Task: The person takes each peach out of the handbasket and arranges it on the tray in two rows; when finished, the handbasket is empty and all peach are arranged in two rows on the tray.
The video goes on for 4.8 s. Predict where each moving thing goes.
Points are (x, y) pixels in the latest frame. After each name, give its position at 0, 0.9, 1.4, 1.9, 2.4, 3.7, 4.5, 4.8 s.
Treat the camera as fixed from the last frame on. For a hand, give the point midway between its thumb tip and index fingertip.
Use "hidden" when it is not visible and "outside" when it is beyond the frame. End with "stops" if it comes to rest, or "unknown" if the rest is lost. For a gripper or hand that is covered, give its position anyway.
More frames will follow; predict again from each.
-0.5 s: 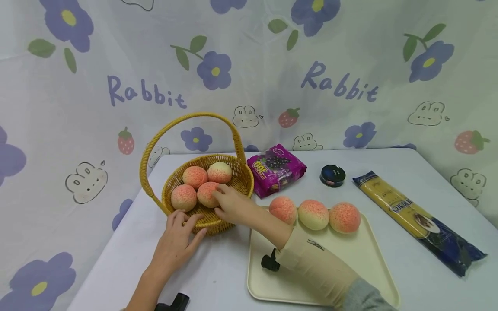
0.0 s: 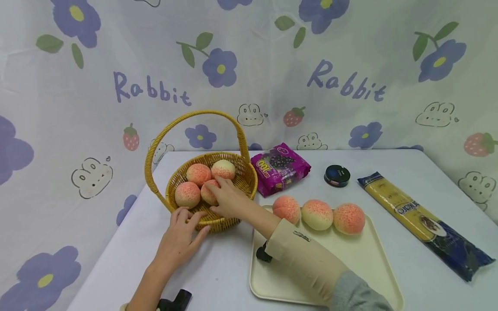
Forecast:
pink and cream peach: (212, 192) (212, 196) (213, 196) (213, 194) (216, 186) (246, 192) (262, 218) (266, 229)
right hand: (202, 198) (197, 201) (199, 198) (198, 194) (200, 187) (231, 195) (247, 224) (251, 235)

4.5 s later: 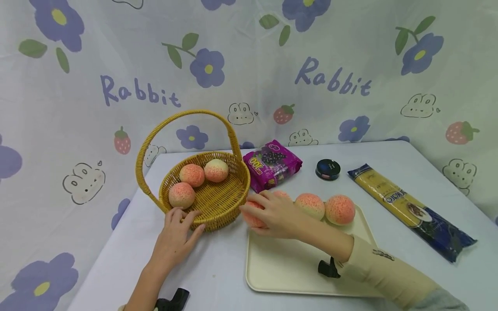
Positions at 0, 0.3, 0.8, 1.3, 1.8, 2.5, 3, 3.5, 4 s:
pink and cream peach: (255, 214) (259, 225) (265, 238) stops
right hand: (241, 220) (245, 231) (251, 240) (251, 243) (241, 229) (227, 214) stops

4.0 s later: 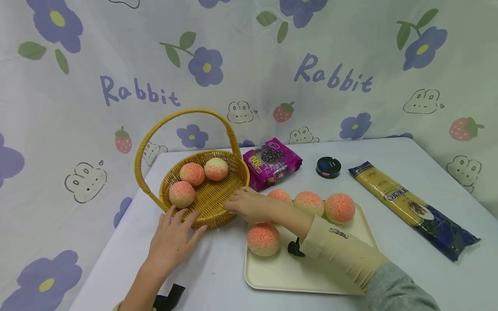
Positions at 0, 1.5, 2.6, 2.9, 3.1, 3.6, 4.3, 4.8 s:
pink and cream peach: (181, 194) (181, 194) (200, 199) (210, 202) stops
left hand: (197, 222) (196, 191) (201, 189) (211, 195) (215, 199) (209, 192) (198, 173) (197, 174)

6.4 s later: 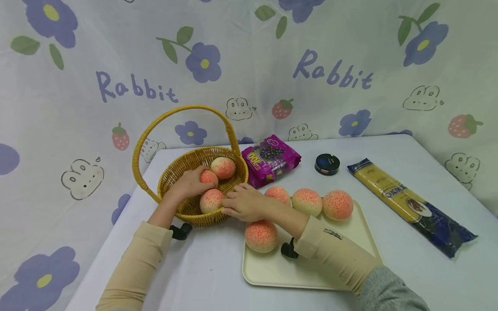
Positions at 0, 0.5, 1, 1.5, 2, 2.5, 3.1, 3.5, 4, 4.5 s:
left hand: (206, 177) (204, 177) (199, 195) (194, 207) (194, 210) stops
right hand: (217, 212) (218, 212) (218, 213) (217, 213) (216, 209) (214, 205) (210, 205) (199, 206) stops

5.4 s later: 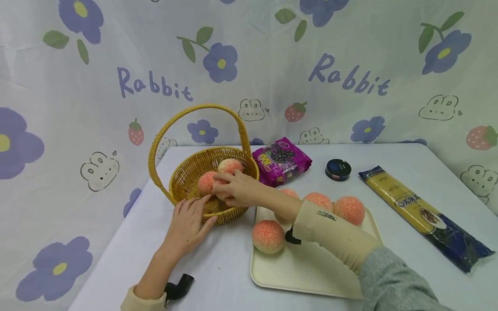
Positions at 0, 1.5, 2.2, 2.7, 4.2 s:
pink and cream peach: (224, 186) (269, 189) (295, 215) (301, 230) (302, 241)
right hand: (213, 199) (259, 205) (286, 229) (290, 244) (288, 238)

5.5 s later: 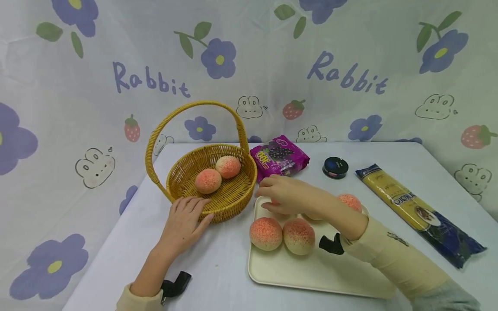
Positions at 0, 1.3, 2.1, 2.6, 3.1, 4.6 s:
pink and cream peach: (208, 181) (208, 181) (208, 181) (208, 181) (207, 182) (225, 192)
right hand: (255, 205) (233, 181) (218, 175) (206, 178) (199, 186) (212, 201)

